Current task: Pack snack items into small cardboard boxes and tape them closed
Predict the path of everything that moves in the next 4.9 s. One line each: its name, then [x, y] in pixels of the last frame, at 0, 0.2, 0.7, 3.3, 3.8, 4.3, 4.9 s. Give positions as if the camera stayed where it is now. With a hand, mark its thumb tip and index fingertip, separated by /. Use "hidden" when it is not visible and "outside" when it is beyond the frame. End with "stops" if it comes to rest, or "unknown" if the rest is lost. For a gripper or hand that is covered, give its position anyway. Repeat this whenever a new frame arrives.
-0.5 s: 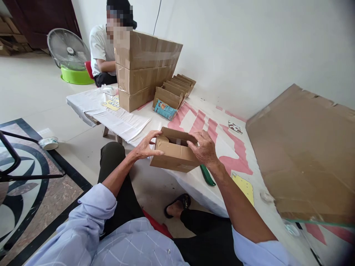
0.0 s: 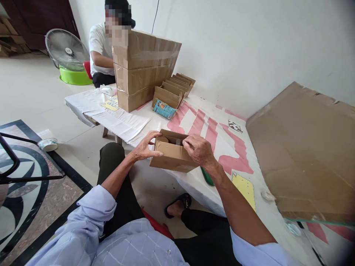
right hand: [184, 141]/[182, 145] [179, 149]/[181, 154] [176, 144]/[175, 147] [268, 195]/[269, 200] [266, 194]/[269, 200] [259, 195]/[271, 200] [263, 198]/[263, 196]

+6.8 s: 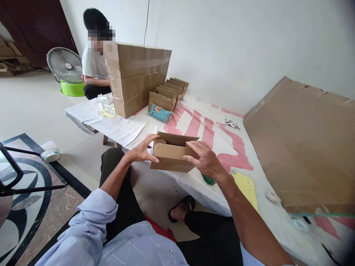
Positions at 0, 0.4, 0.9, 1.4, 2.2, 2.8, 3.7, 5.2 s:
small brown cardboard box: [174, 154] [172, 155] [174, 154] [173, 152] [174, 155] [177, 156] [182, 168] [194, 141]
purple packet: hidden [170, 154] [170, 154] [170, 154] [170, 154] [170, 154] [173, 162] [188, 169]
left hand: [159, 162]/[162, 136] [153, 159]/[161, 140] [168, 155]/[167, 144] [160, 143]/[162, 134] [157, 164]/[151, 136] [160, 169]/[158, 135] [162, 177]/[163, 144] [168, 162]/[169, 146]
right hand: [185, 154]/[185, 143] [185, 171]/[176, 167] [180, 175]/[175, 170] [177, 168]/[176, 161] [189, 162]/[192, 155] [190, 161]/[195, 166] [172, 162]/[173, 158] [193, 164]/[195, 159]

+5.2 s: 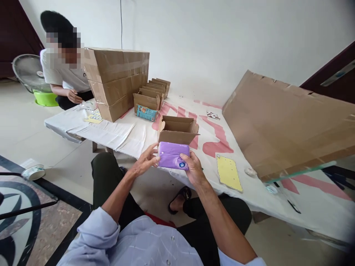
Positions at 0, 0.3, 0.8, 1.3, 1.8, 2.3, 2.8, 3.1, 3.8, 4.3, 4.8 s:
purple packet: [174, 156] [157, 153] [148, 153] [147, 155] [149, 183] [144, 146] [144, 147] [143, 124] [143, 126] [145, 132] [144, 128]
left hand: [159, 155]/[158, 141] [149, 155]/[145, 141] [139, 157]/[137, 143] [140, 158]/[137, 144] [147, 177]/[148, 159] [140, 147]/[135, 143] [138, 147]/[132, 141] [135, 130]/[134, 117] [135, 129]/[137, 119] [138, 136]/[138, 127] [137, 132]/[138, 124]
right hand: [181, 153]/[182, 150] [170, 150]/[168, 144] [162, 152]/[158, 143] [159, 153]/[155, 146] [153, 169]/[148, 162] [154, 150]/[154, 142] [153, 147]/[151, 142] [157, 128]/[155, 119] [154, 129]/[154, 119] [153, 134]/[153, 127] [152, 130]/[152, 123]

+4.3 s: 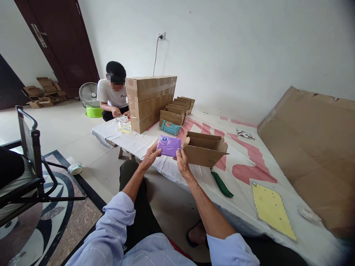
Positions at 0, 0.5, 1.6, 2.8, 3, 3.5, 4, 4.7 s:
small brown cardboard box: [204, 151] [204, 151] [204, 151] [204, 149] [197, 147] [188, 147] [170, 142] [176, 140]
purple packet: [169, 146] [170, 143] [192, 175] [204, 177] [200, 175] stops
left hand: [163, 149]/[163, 141] [163, 146]/[163, 138] [183, 171]/[183, 155] [190, 160]/[186, 139] [187, 159]/[180, 138] [179, 158]/[171, 138] [152, 149]/[157, 146] [162, 151]/[157, 132]
right hand: [176, 149]/[177, 143] [177, 145]/[176, 138] [193, 180]/[198, 171] [209, 178]/[207, 180] [205, 174]/[204, 180] [206, 155]/[213, 143] [196, 163]/[201, 153] [200, 172]/[204, 162]

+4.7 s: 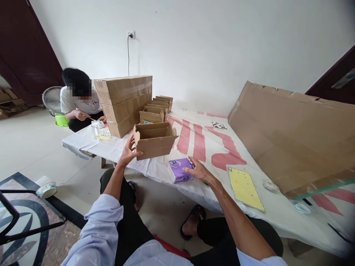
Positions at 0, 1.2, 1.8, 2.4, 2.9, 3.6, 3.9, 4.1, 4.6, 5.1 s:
small brown cardboard box: [154, 140] [146, 128] hidden hidden hidden [142, 125] stops
left hand: [143, 153]/[136, 134] [136, 135]/[133, 126] unknown
right hand: [182, 167]/[186, 156] [182, 168]/[184, 160] [184, 169]/[185, 162] stops

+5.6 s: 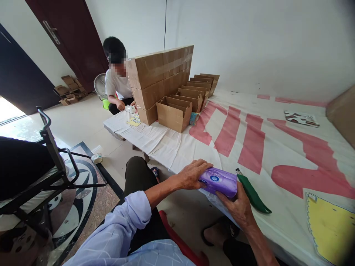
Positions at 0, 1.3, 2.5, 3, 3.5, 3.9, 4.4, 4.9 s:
purple packet: [220, 182] [168, 126] [177, 121] stops
green utility knife: [252, 194] [252, 194] [252, 194] [252, 194] [252, 194] [248, 190] [261, 195] [273, 196]
left hand: [205, 187]/[217, 168] [168, 132]/[162, 131] [178, 126]/[171, 125] unknown
right hand: [216, 188]/[224, 178] [218, 191]/[221, 180] [218, 193]/[221, 180] [218, 194]/[219, 181] [213, 192]/[213, 183] [237, 192]/[238, 185] [263, 204]/[266, 203] [276, 206]/[276, 203]

